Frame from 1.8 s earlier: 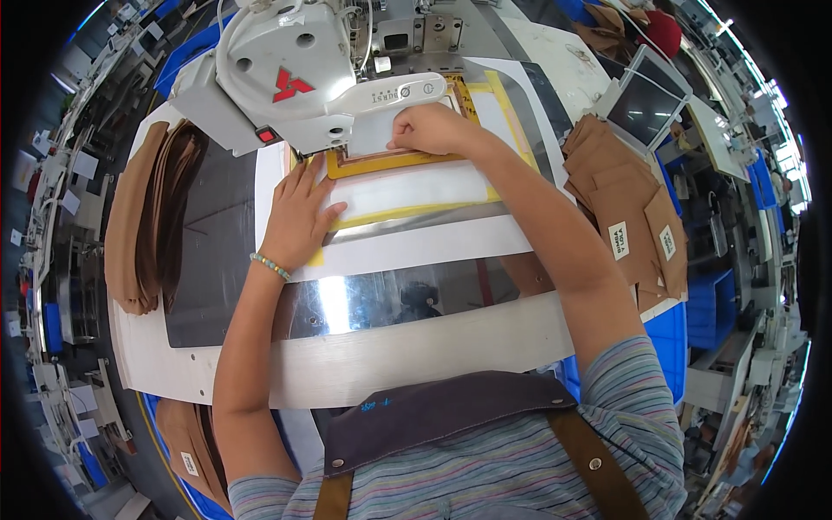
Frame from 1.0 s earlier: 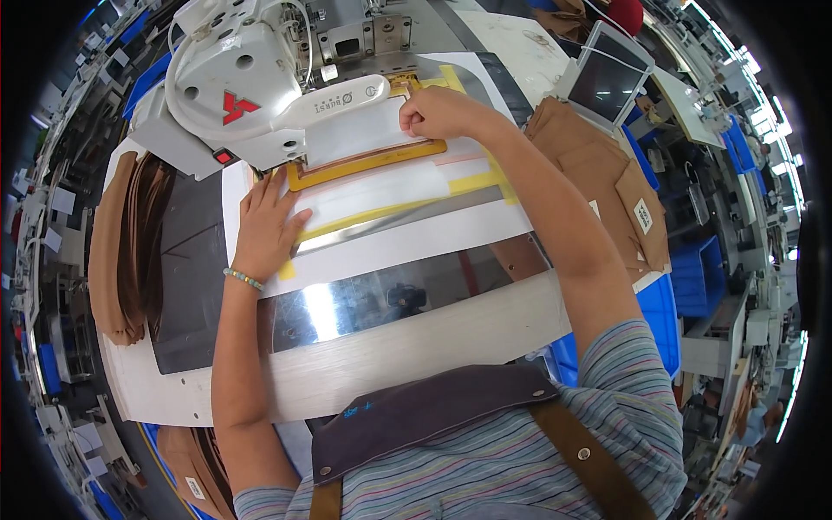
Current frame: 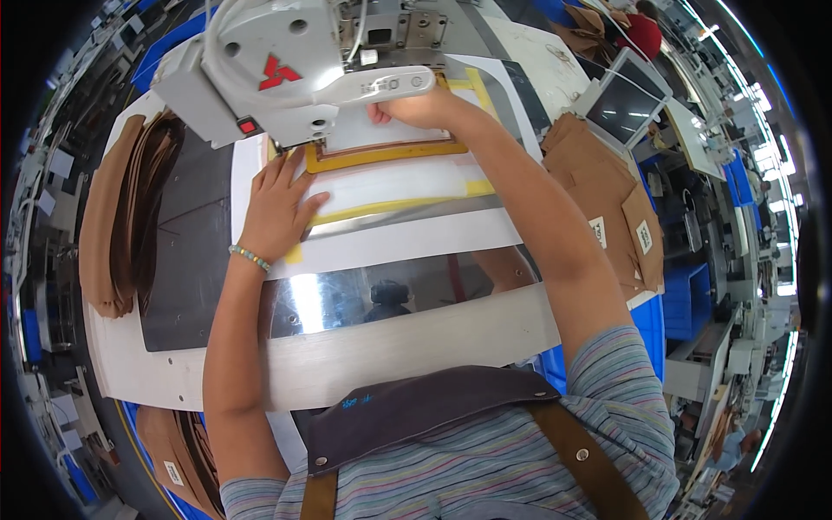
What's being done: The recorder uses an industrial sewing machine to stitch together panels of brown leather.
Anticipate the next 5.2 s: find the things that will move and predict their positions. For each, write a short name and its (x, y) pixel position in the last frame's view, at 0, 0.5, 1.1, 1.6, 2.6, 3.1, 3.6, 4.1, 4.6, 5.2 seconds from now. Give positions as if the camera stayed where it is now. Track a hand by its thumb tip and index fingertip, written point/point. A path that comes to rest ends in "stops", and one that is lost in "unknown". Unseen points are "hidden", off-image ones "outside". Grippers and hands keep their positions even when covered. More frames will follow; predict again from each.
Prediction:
large brown panel: (104, 208) (104, 208) (97, 211) (182, 220) (262, 169) (384, 126) (394, 125) (376, 128) (381, 125) (385, 125)
left hand: (321, 196)/(312, 168) (291, 170)/(279, 153) (110, 192)/(110, 190) (212, 267)/(223, 243) (194, 243)/(199, 222) (276, 192)/(292, 171) (277, 209)/(278, 177) (287, 211)/(279, 181) (281, 208)/(277, 181) (267, 206)/(267, 170)
right hand: (378, 109)/(379, 114) (397, 127)/(386, 127) (424, 141)/(416, 140) (403, 152)/(393, 149) (385, 177)/(384, 178) (498, 163)/(492, 154) (481, 180)/(490, 154) (489, 177)/(494, 152) (489, 178)/(492, 154) (625, 162)/(634, 142)

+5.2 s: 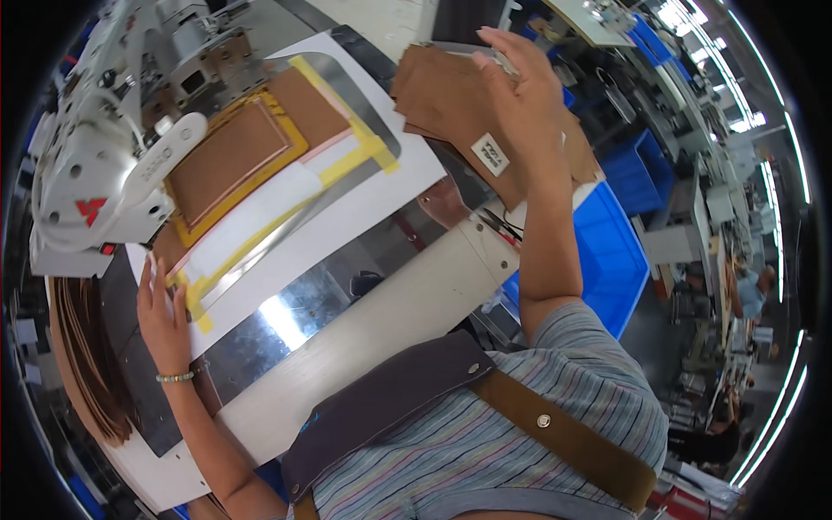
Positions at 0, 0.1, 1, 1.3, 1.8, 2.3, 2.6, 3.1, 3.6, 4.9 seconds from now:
large brown panel: (234, 159) (233, 162) (233, 170) (241, 163) (236, 158) (237, 162) (239, 158) (239, 155) (242, 175) (253, 210)
small brown piece with white label: (580, 153) (533, 116) (218, 167) (207, 178) (232, 148) (236, 148) (235, 142) (236, 138) (229, 177) (249, 213)
left hand: (175, 288)/(159, 258) (172, 288)/(157, 257) (166, 258)/(157, 238) (181, 237)/(176, 221) (170, 216)/(173, 196) (178, 210)/(179, 185) (164, 222)/(172, 191) (159, 230)/(165, 198) (163, 224)/(161, 205) (226, 255)/(221, 222)
right hand: (478, 64)/(481, 38) (512, 85)/(515, 68) (241, 134)/(229, 140) (224, 157)/(217, 160) (216, 203)/(200, 214) (216, 203)/(198, 216) (217, 199)/(200, 214) (216, 199)/(198, 213) (210, 193)/(195, 193) (309, 171)/(285, 158)

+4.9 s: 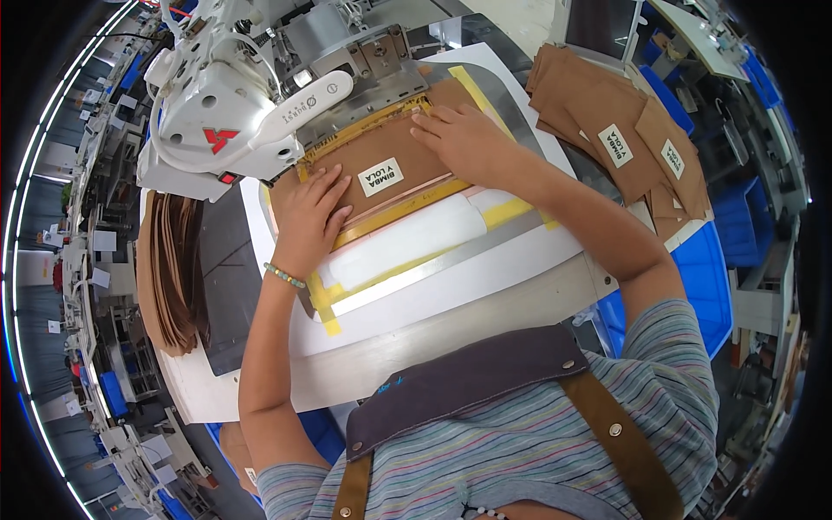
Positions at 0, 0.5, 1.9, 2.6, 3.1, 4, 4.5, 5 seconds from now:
large brown panel: (380, 173) (374, 173) (317, 204) (296, 216) (289, 229) (291, 220) (290, 218) (286, 212)
small brown piece with white label: (378, 174) (372, 175) (296, 209) (279, 226) (270, 254) (277, 232) (272, 223) (266, 215)
left hand: (345, 208)/(346, 177) (348, 209)/(345, 179) (346, 204)/(341, 176) (323, 203)/(320, 178) (340, 252)/(338, 229) (315, 244)/(312, 221) (330, 256)/(330, 223) (328, 246)/(332, 213)
right hand: (440, 147)/(418, 130) (438, 147)/(413, 130) (363, 175)/(353, 166) (545, 361)/(525, 355) (510, 340)/(498, 335) (468, 252)/(450, 242) (366, 232)/(345, 228) (365, 224)/(337, 219)

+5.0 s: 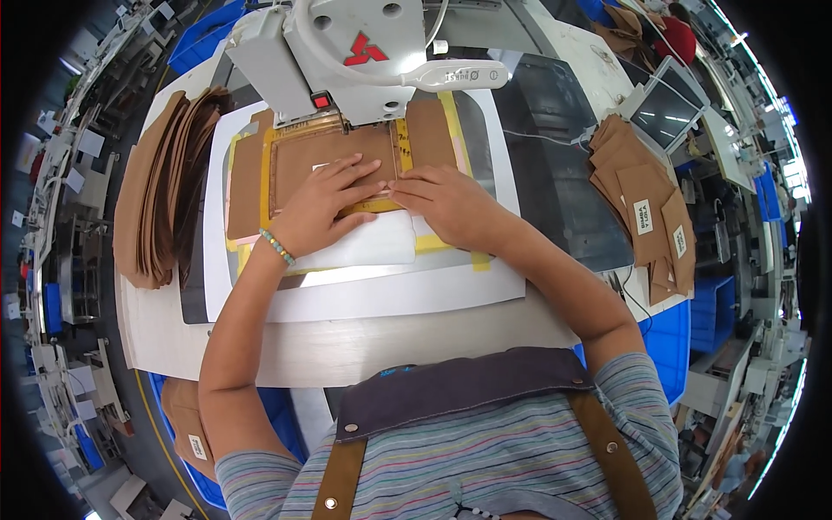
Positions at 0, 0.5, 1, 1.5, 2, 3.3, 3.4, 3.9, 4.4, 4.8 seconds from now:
large brown panel: (338, 166) (339, 149) (344, 130) (346, 129) (342, 137) (156, 237) (118, 297) (200, 430) (192, 427) (196, 440)
small brown piece with white label: (333, 160) (333, 143) (330, 126) (334, 130) (334, 134) (151, 245) (123, 309) (194, 441) stops
left hand: (367, 218)/(383, 185) (370, 187)/(380, 159) (365, 157)/(371, 137) (253, 139)/(248, 126) (250, 144)/(253, 136) (112, 285)/(114, 313) (97, 371)/(107, 394) (218, 485)/(219, 488) (201, 418)/(187, 411) (180, 392)/(166, 386)
right hand: (418, 209)/(392, 193) (418, 188)/(400, 168) (443, 164)/(433, 150) (437, 169)/(423, 159) (475, 166)/(461, 155) (461, 163)/(457, 154) (463, 163)/(455, 154) (462, 165)/(450, 153) (463, 165)/(452, 156) (455, 162)/(445, 159)

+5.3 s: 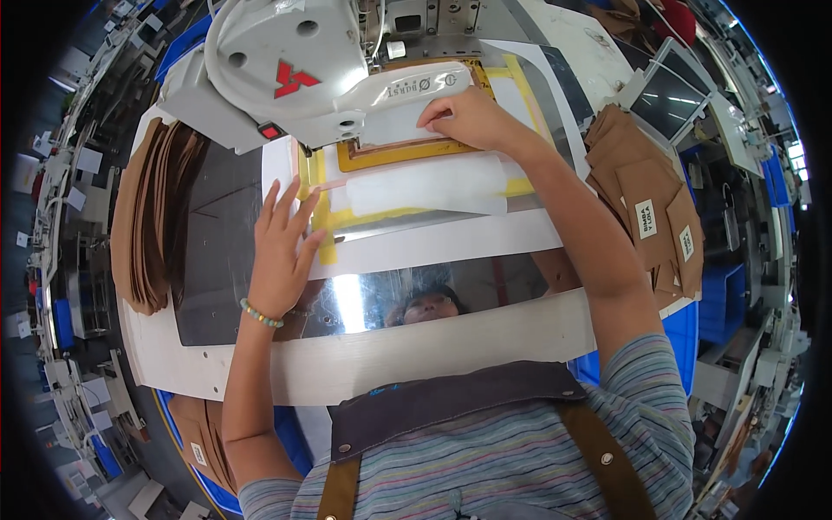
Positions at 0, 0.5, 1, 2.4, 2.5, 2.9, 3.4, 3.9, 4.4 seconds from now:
left hand: (320, 232)/(314, 195) (360, 202)/(342, 164) (357, 194)/(340, 162) (355, 195)/(340, 164) (355, 196)/(340, 165) (357, 198)/(340, 166) (357, 197)/(343, 166) (363, 195)/(347, 162) (251, 167)/(236, 146)
right hand: (433, 129)/(423, 128) (403, 139)/(393, 137) (479, 125)/(476, 125) (479, 130)/(452, 110) (491, 135)/(462, 112) (492, 117)/(466, 108) (481, 125)/(481, 132) (375, 127)/(373, 140) (476, 118)/(454, 111)

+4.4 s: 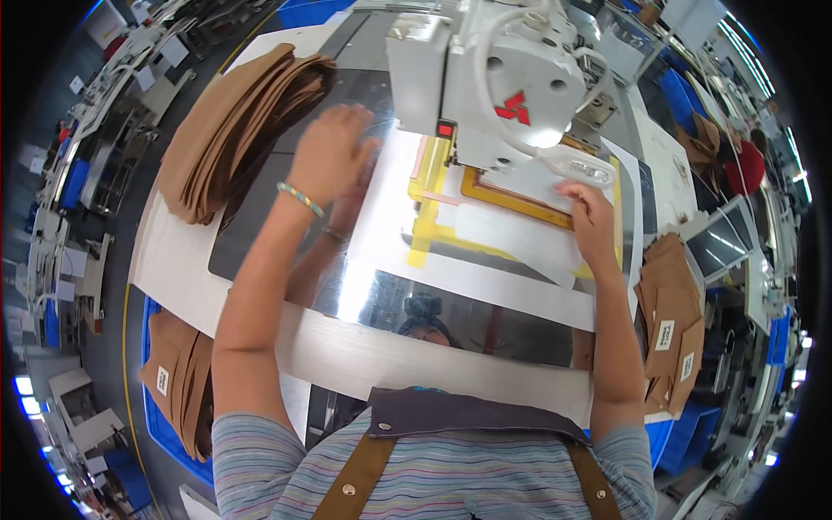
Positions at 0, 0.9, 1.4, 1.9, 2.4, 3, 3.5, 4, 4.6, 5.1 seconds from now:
large brown panel: (208, 123) (203, 104) (341, 174) (342, 176) (417, 176) (375, 164) (539, 185) (551, 188) (547, 186) (531, 186)
left hand: (369, 142)/(363, 115) (216, 85)/(214, 84) (315, 237)/(325, 218) (238, 245)/(244, 232) (299, 183)/(316, 166) (247, 193)/(255, 183) (402, 185)/(423, 176) (406, 206)/(426, 180) (406, 207)/(424, 175) (409, 211)/(426, 171)
right hand: (575, 201)/(561, 186) (584, 199)/(575, 194) (463, 237)/(451, 223) (426, 225)/(422, 222) (516, 233)/(515, 229) (462, 220)/(463, 222) (604, 252)/(606, 253) (598, 269)/(607, 245) stops

